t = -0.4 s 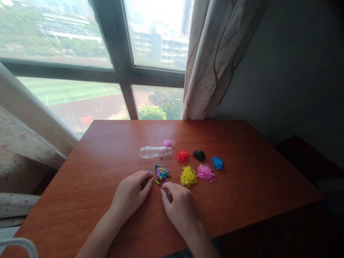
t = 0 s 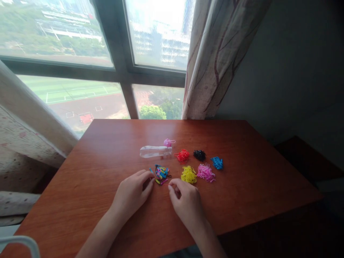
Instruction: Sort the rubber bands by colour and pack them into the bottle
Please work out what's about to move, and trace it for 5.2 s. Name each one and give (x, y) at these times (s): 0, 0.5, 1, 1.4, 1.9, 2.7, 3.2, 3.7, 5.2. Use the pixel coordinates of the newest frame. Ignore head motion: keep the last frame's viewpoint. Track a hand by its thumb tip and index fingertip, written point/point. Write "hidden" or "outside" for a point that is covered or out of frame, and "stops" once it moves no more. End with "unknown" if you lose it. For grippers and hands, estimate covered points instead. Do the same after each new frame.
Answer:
blue rubber band: hidden (166, 176) (176, 172) (224, 164) (223, 162) hidden hidden hidden hidden
left hand: (152, 180)/(154, 182) (153, 181)/(156, 181) (153, 181)/(156, 182) (153, 181)/(156, 182) (152, 181)/(155, 182) (154, 189)/(160, 188) (161, 192)/(163, 193) (159, 187)/(164, 188) (159, 167)/(159, 168)
right hand: (173, 186)/(170, 188) (168, 180)/(165, 178) (181, 175)/(178, 176) (228, 164)/(227, 166) (226, 163)/(225, 164) (174, 190)/(169, 192) (174, 193)/(168, 194) stops

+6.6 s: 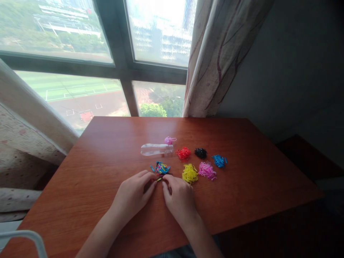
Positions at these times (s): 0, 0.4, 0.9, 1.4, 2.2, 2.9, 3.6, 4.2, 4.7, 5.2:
black rubber band: (161, 178) (161, 178) (162, 180) (175, 173) (204, 153) hidden hidden hidden hidden hidden
yellow rubber band: (159, 180) (160, 181) (160, 181) (160, 181) (160, 181) (178, 182) hidden hidden hidden hidden
left hand: (154, 182)/(157, 183) (154, 183)/(158, 182) (154, 184)/(158, 184) (154, 183)/(158, 184) (155, 183)/(158, 185) (173, 180)/(175, 183) (170, 170)/(171, 172) (154, 172)/(157, 170) (153, 181)/(157, 180) (154, 181)/(156, 182)
right hand: (166, 183)/(163, 181) (165, 184)/(162, 182) (166, 183)/(162, 181) (181, 176)/(177, 174) (208, 153)/(206, 153) (189, 194)/(183, 195) (188, 195)/(183, 197) (168, 190)/(172, 173) (167, 183)/(167, 170) (174, 188)/(170, 185)

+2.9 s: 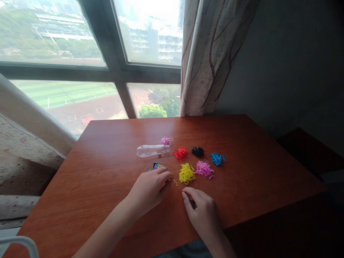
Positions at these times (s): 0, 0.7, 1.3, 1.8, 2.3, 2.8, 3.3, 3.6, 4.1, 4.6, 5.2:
blue rubber band: hidden hidden hidden hidden (167, 186) (168, 185) (167, 184) (166, 185) (212, 168) (222, 158) (224, 158)
left hand: (170, 181)/(172, 183) (167, 171)/(168, 172) (151, 173)/(154, 171) (150, 182)/(155, 181) (151, 182)/(153, 183) (154, 184)/(156, 185) (156, 189)/(156, 188) (158, 188)/(155, 188) (148, 179)/(148, 181) stops
right hand: (186, 194)/(181, 195) (185, 195)/(181, 197) (166, 191)/(169, 173) (165, 184)/(164, 171) (171, 189)/(167, 186) (173, 188)/(169, 190) (171, 186)/(167, 187) (171, 187)/(167, 189) (215, 172)/(215, 171) (226, 160)/(224, 160) (228, 159)/(225, 158)

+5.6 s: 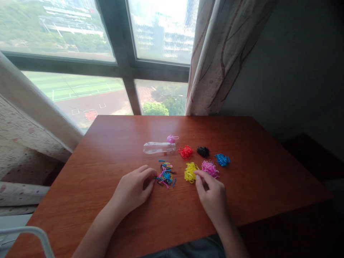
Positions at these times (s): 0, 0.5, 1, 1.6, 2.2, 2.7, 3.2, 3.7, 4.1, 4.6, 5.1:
black rubber band: hidden hidden (156, 178) (158, 181) (156, 182) (188, 160) (204, 147) hidden hidden hidden hidden
left hand: (152, 180)/(156, 180) (153, 178)/(154, 180) (152, 177)/(153, 179) (155, 183)/(158, 184) (154, 182)/(159, 185) (185, 161)/(187, 162) (201, 146)/(202, 147) (186, 154)/(185, 154) (157, 173)/(158, 172) (154, 177)/(155, 178) (155, 177)/(155, 180)
right hand: (199, 177)/(193, 174) (181, 188)/(174, 187) (181, 189)/(173, 188) (180, 189)/(173, 187) (181, 189)/(173, 188) (180, 189)/(173, 188) (180, 189)/(173, 188) (180, 189)/(173, 187) (180, 189)/(173, 190) (174, 188)/(171, 182) (174, 188)/(172, 185)

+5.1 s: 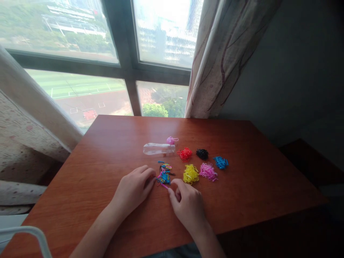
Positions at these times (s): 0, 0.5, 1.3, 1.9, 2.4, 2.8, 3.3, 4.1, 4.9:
blue rubber band: hidden hidden (171, 182) (194, 175) (225, 164) hidden hidden hidden hidden
red rubber band: hidden hidden hidden hidden (158, 184) (158, 184) (160, 184) (173, 165) (183, 152)
left hand: (154, 178)/(153, 181) (155, 178)/(155, 181) (153, 180)/(157, 181) (153, 179)/(157, 181) (153, 179)/(156, 181) (153, 182)/(155, 185) (156, 186)/(158, 187) (166, 167)/(166, 169) (183, 154)/(179, 156)
right hand: (172, 190)/(171, 187) (174, 187)/(170, 186) (174, 186)/(171, 184) (198, 180)/(195, 179) (228, 166)/(226, 166) (229, 167)/(228, 166) (179, 188)/(174, 188) (173, 192)/(167, 194) (173, 191)/(167, 192)

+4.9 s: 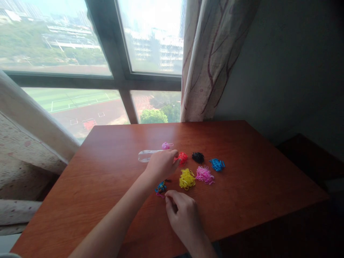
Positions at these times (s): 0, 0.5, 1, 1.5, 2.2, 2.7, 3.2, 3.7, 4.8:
blue rubber band: hidden (163, 186) (162, 184) (200, 169) (223, 162) hidden hidden hidden hidden
pink rubber band: hidden hidden hidden hidden hidden (155, 180) (156, 180) (154, 180) (178, 177)
left hand: (178, 159)/(175, 161) (155, 179)/(156, 181) (153, 181)/(153, 183) (153, 180)/(153, 183) (153, 181)/(153, 183) (153, 181)/(154, 183) (152, 183)/(155, 183) (150, 182)/(153, 183) (172, 178)/(174, 181)
right hand: (170, 198)/(164, 200) (168, 191)/(163, 190) (166, 187)/(163, 187) (204, 173)/(202, 172) (226, 165)/(224, 164) (223, 167)/(222, 166) (176, 194)/(169, 192) (174, 196)/(167, 195) (174, 197)/(170, 200)

